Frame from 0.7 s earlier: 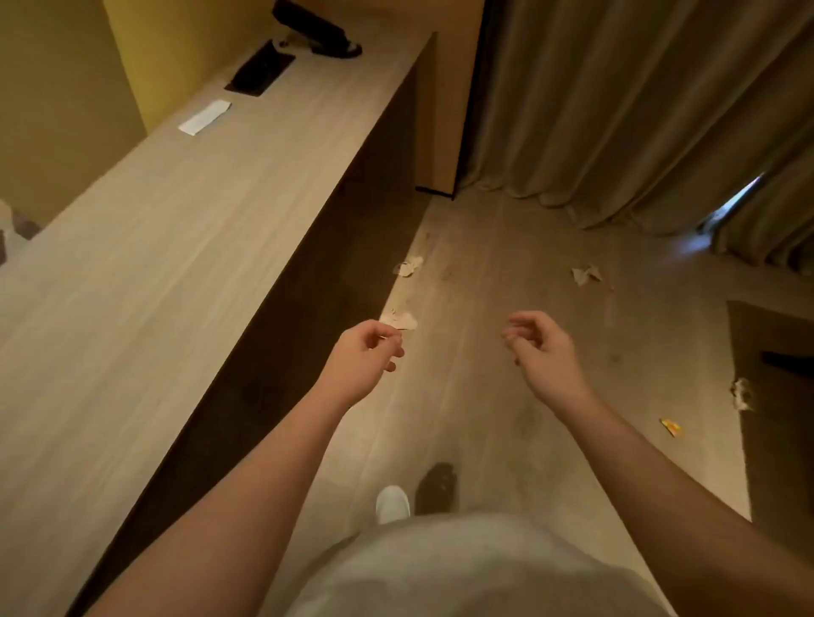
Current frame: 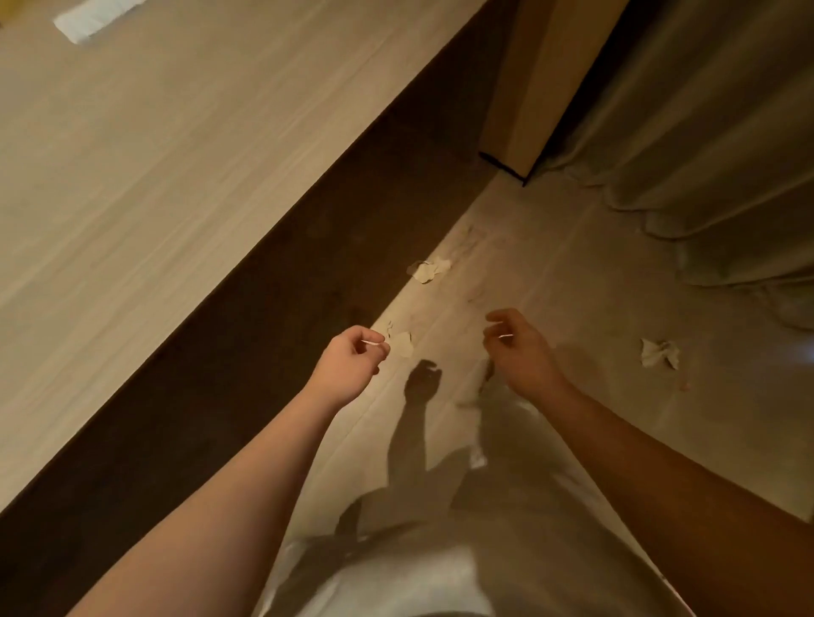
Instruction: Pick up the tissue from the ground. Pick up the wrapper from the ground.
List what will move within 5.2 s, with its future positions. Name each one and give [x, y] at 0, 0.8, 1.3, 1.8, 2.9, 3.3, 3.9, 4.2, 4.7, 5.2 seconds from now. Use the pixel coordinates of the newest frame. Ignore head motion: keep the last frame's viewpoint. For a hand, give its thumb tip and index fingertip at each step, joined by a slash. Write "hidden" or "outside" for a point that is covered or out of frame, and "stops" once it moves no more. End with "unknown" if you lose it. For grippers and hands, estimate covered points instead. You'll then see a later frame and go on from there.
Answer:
crumpled beige tissue: [399, 343] [406, 340] [402, 333] [429, 327] [643, 287] outside [775, 371] [684, 361] [646, 366] [653, 368]
crumpled beige tissue: [431, 270] [431, 270] [425, 279] [474, 287] [797, 402] outside outside hidden hidden hidden
crumpled beige tissue: [660, 354] [660, 354] [660, 354] [660, 354] [660, 354] [660, 354] [660, 354] [660, 354] [668, 364] [680, 367]
left hand: [384, 345]/[385, 344] [414, 325]/[383, 315] [400, 338]/[394, 327] [432, 315]/[432, 313] [638, 275]/[662, 278] outside [784, 356]/[792, 368] [711, 361]/[698, 355] [661, 364]/[663, 351] [676, 363]/[664, 362]
right hand: [489, 336]/[484, 318] [437, 290]/[437, 265] [432, 284]/[426, 272] [471, 279]/[470, 284] [793, 414]/[773, 405] outside outside [739, 401]/[730, 410] [682, 382]/[697, 384] [686, 398]/[692, 403]

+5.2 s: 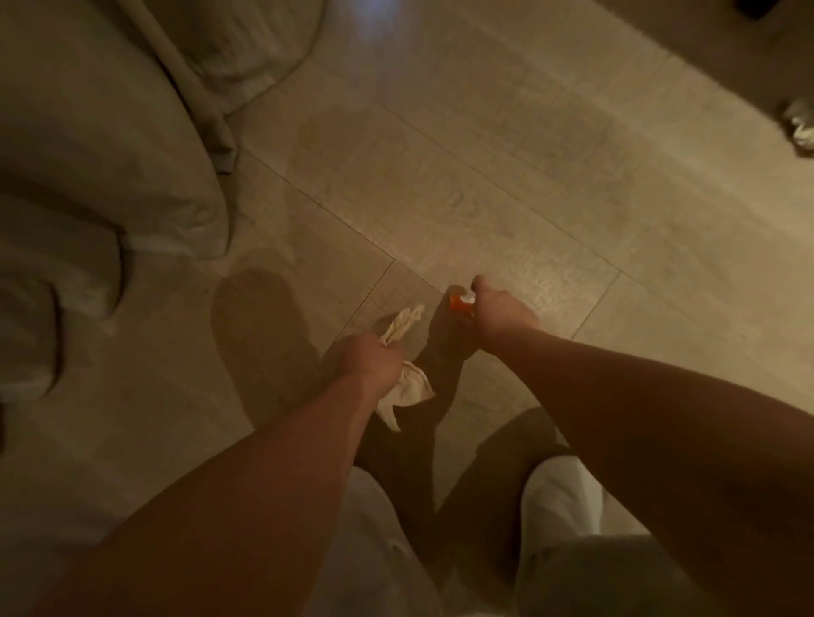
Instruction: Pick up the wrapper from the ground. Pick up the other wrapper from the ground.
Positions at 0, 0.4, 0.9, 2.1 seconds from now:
crumpled beige tissue: [406, 391] [407, 422] [443, 482] hidden
crumpled beige tissue: [402, 324] [398, 362] [430, 410] hidden
left hand: [393, 340]/[391, 351] [395, 378]/[392, 385] [410, 427]/[396, 404] unknown
right hand: [468, 313]/[477, 291] [469, 314]/[467, 297] [569, 359]/[567, 364] unknown

